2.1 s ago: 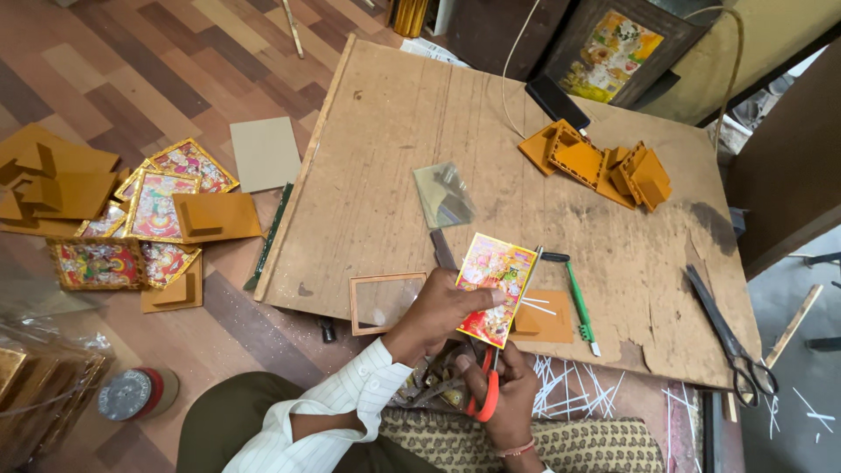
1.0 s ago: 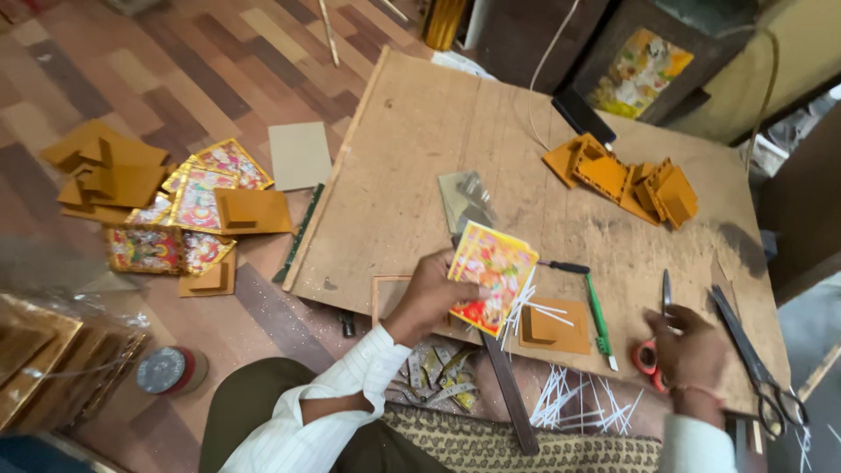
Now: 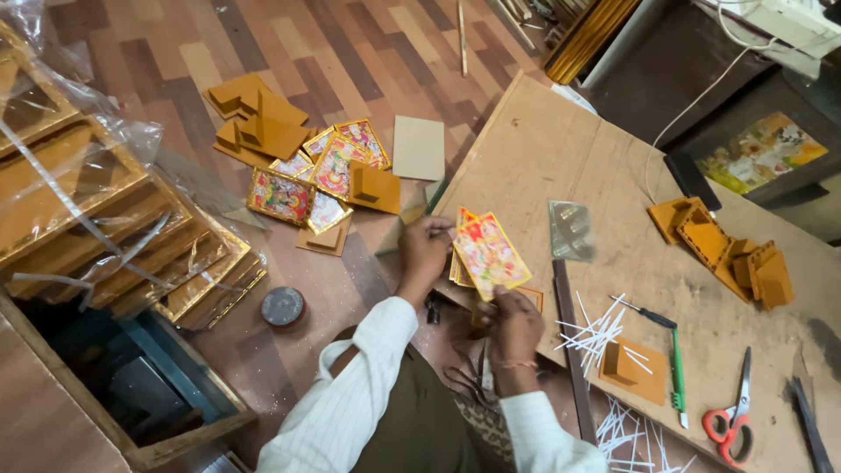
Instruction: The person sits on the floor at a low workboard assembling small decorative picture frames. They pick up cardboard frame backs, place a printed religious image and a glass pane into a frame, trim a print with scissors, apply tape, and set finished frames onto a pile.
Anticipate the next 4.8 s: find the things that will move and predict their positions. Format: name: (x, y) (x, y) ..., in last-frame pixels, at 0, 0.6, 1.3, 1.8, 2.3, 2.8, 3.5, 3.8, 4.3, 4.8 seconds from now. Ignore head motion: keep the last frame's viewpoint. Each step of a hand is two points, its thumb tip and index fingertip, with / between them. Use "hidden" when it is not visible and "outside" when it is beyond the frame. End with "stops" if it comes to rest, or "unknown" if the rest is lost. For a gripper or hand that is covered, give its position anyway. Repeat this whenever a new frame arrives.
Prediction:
stack of religious prints: (470, 246) (471, 228) stops
single religious print: (493, 255) (587, 323) (527, 345) (511, 305) (503, 305) (519, 311) (501, 305) (508, 306) (483, 295) hidden
small orange picture frame: (510, 307) (510, 307) (510, 307) (511, 311) (507, 309) (528, 316) (507, 309) stops
orange frame back with stand: (633, 368) (633, 368) (633, 368) (633, 368) (633, 368) (633, 368) (665, 345) (699, 369) (517, 309) (512, 309)
left hand: (451, 230)/(450, 226) (464, 249)/(470, 242) (499, 337)/(506, 326) (471, 310)/(467, 294) (478, 309)/(471, 298) (485, 306)/(485, 296) (478, 299)/(475, 290) (484, 301)/(482, 293) (476, 293)/(482, 291) (488, 303)/(485, 302)
right hand: (502, 290)/(499, 292) (592, 361)/(592, 363) (556, 358)/(560, 349) (536, 315)/(541, 311) (516, 322)/(544, 315) (543, 331)/(541, 331) (628, 370)/(636, 352) (653, 373)/(670, 363) (489, 319)/(511, 302) (488, 325)/(505, 306)

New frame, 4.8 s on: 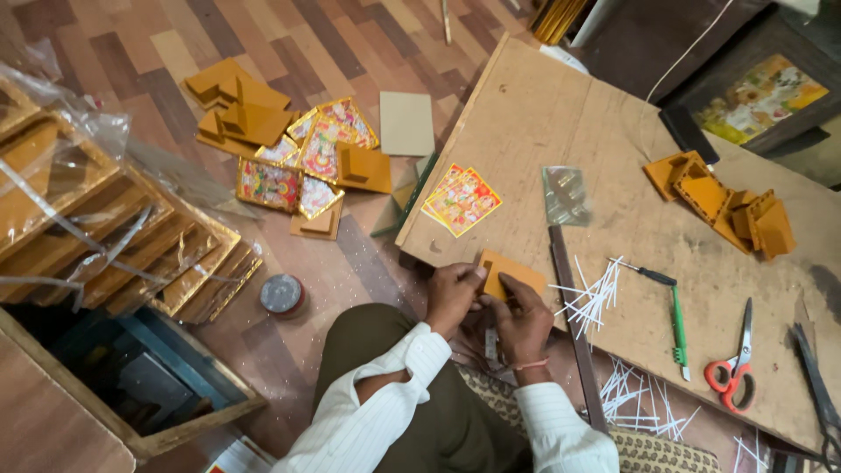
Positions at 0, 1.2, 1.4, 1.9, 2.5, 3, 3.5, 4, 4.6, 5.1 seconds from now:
orange frame back with stand: (510, 279) (491, 350) (485, 356) (485, 358) (482, 357) (484, 342) (494, 314) (494, 305) (520, 340) (516, 348)
left hand: (486, 274)/(484, 273) (518, 336)/(518, 320) (509, 338)/(507, 329) (507, 343)/(504, 334) (506, 338)/(496, 327) (507, 309)/(506, 308) (490, 279)/(486, 271) (481, 281)/(477, 268) (510, 322)/(516, 300) (523, 339)/(526, 313)
right hand: (488, 296)/(503, 275) (522, 356)/(516, 347) (528, 357)/(518, 346) (529, 360)/(518, 352) (520, 355)/(522, 346) (521, 341)/(518, 333) (513, 338)/(506, 331) (512, 344)/(510, 339) (548, 354)/(562, 322) (535, 355)/(550, 325)

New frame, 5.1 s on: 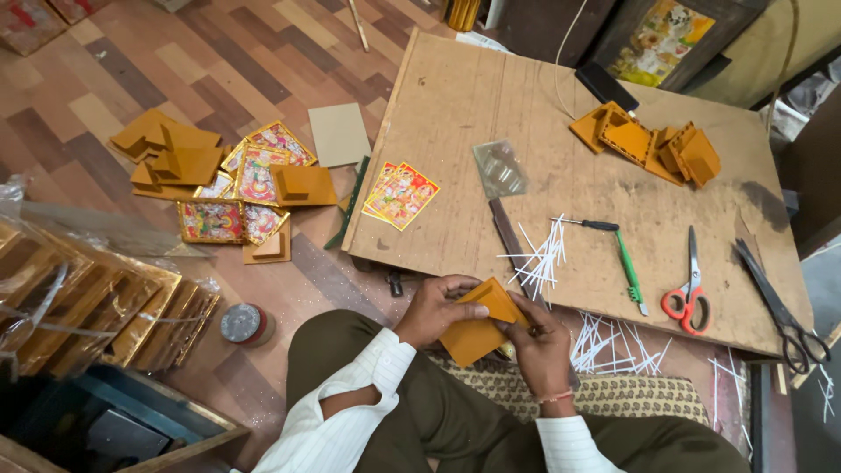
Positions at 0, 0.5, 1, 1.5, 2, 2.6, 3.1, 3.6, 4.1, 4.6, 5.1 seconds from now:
single religious print: hidden hidden (414, 248) (248, 189) (238, 213) (235, 236) stops
small orange picture frame: hidden hidden (414, 248) (248, 189) (238, 213) (235, 236) stops
small orange picture frame: hidden hidden hidden hidden (723, 171) (506, 282) (508, 300) (496, 289) (464, 280) (449, 270) (449, 273)
orange frame back with stand: hidden hidden hidden (703, 157) (726, 165) (507, 282) (508, 297) (494, 284) (589, 256) (609, 286) (609, 286)
left hand: (484, 312)/(484, 287) (491, 304)/(484, 280) (387, 251)/(396, 240) (237, 202)/(225, 201) (240, 226)/(233, 219) (491, 273)/(504, 272) (483, 294)/(492, 284) (466, 274)/(484, 266) (450, 268)/(452, 261) (433, 276)/(424, 264) (426, 284)/(422, 280)
right hand: (500, 325)/(509, 293) (506, 304)/(516, 286) (460, 314)/(473, 270) (673, 196)/(735, 170) (714, 178)/(733, 172) (529, 327)/(533, 309) (547, 290)/(549, 283) (545, 283)/(530, 277) (611, 279)/(606, 277) (569, 235)/(586, 234) (524, 169)/(541, 166)

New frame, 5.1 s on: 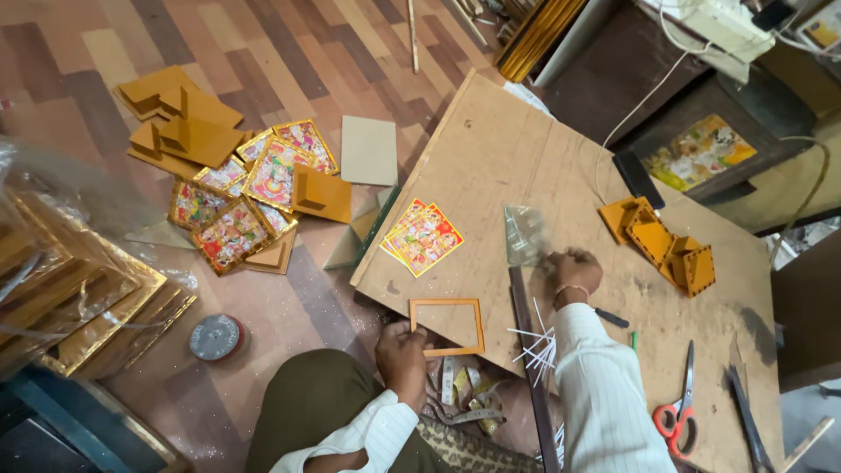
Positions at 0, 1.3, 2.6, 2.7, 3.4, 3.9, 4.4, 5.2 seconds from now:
small orange picture frame: (447, 326) (494, 350) (483, 350) (484, 348) (478, 340) (456, 310) (456, 312) (446, 304)
clear pane: (527, 236) (497, 351) (486, 351) (487, 349) (481, 342) (459, 311) (458, 314) (449, 306)
long metal ruler: (534, 368) (534, 368) (534, 368) (534, 368) (534, 368) (534, 368) (551, 420) (526, 405)
left hand: (421, 332)/(417, 326) (460, 336)/(459, 325) (456, 334)/(455, 325) (457, 334)/(456, 326) (452, 328)/(455, 317) (435, 296)/(426, 288) (423, 294)/(422, 287) (470, 350)/(484, 294)
right hand: (548, 240)/(565, 242) (537, 358)/(539, 354) (516, 370)/(516, 367) (519, 367)/(515, 365) (515, 372)/(514, 355) (520, 358)/(535, 351) (507, 395)/(521, 386) (452, 386)/(475, 373)

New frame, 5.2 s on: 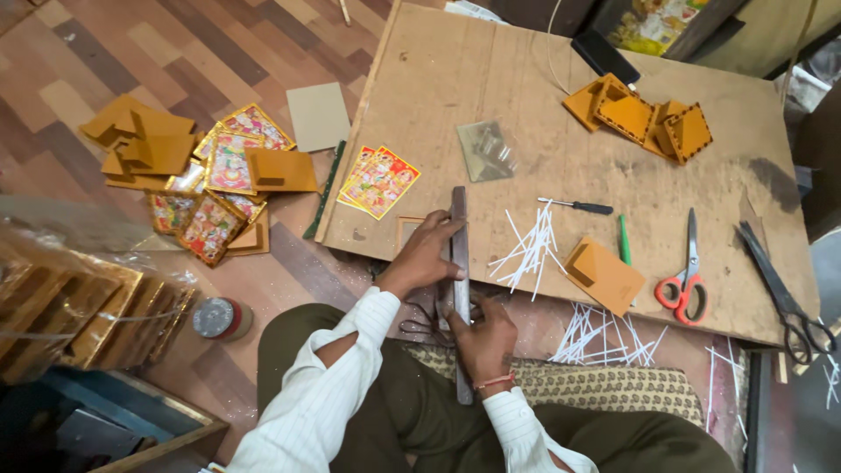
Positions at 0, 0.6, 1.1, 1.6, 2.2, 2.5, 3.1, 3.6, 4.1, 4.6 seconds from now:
orange frame back with stand: (605, 276) (593, 267) (577, 267) stops
long metal ruler: (461, 294) (471, 292) (468, 292) (465, 294) (451, 290) (452, 290) (447, 289) (441, 286) (441, 289) (451, 265)
green glass cutter: (624, 242) (624, 242) (629, 258) (661, 269) (529, 287) (509, 294) (495, 247) (495, 229) (495, 282) (484, 308)
left hand: (460, 275)/(460, 219) (457, 281)/(462, 221) (455, 281)/(460, 221) (455, 281)/(461, 221) (460, 281)/(464, 221) (461, 281)/(464, 221) (461, 279)/(465, 223) (463, 280)/(468, 223) (463, 281)/(467, 222) (447, 248)/(433, 208)
right hand: (447, 311)/(468, 294) (572, 284)/(595, 250) (623, 262)/(638, 268) (650, 255)/(644, 256) (515, 275)/(508, 284) (496, 286)/(498, 275) (481, 238)/(488, 231) (481, 222)/(484, 224) (483, 275)/(485, 275) (473, 307)/(493, 286)

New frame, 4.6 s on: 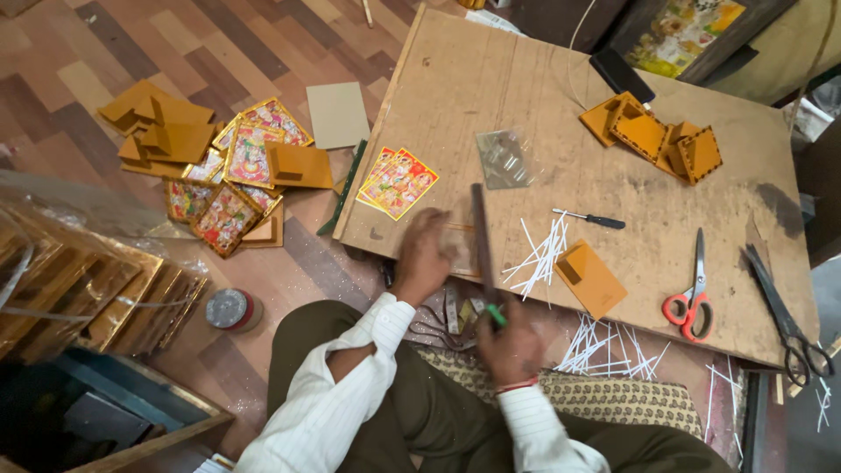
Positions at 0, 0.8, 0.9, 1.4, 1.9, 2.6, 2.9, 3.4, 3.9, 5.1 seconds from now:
small orange picture frame: (449, 248) (467, 243) (469, 245) (464, 255) (461, 261) stops
clear pane: (449, 248) (470, 239) (472, 243) (468, 251) (471, 249) (477, 253) (490, 241) (496, 240) (496, 246) (491, 252)
long metal ruler: (486, 269) (525, 292) stops
green glass cutter: (495, 314) (547, 272) (547, 283) (520, 299) (572, 279) (565, 285) (572, 298) (559, 290) (579, 284) (559, 293)
left hand: (460, 253)/(448, 213) (448, 237)/(451, 233) (446, 236)/(449, 230) (449, 233)/(452, 227) (466, 247)/(469, 223) (471, 255)/(473, 229) (459, 242)/(462, 220) stops
right hand: (482, 313)/(503, 293) (514, 266)/(512, 263) (520, 268)/(517, 265) (516, 276)/(509, 253) (535, 267)/(530, 261) (535, 274)/(529, 274) (548, 279)/(542, 280) (536, 275)/(527, 276) (556, 264)/(549, 262) (533, 281)/(526, 277)

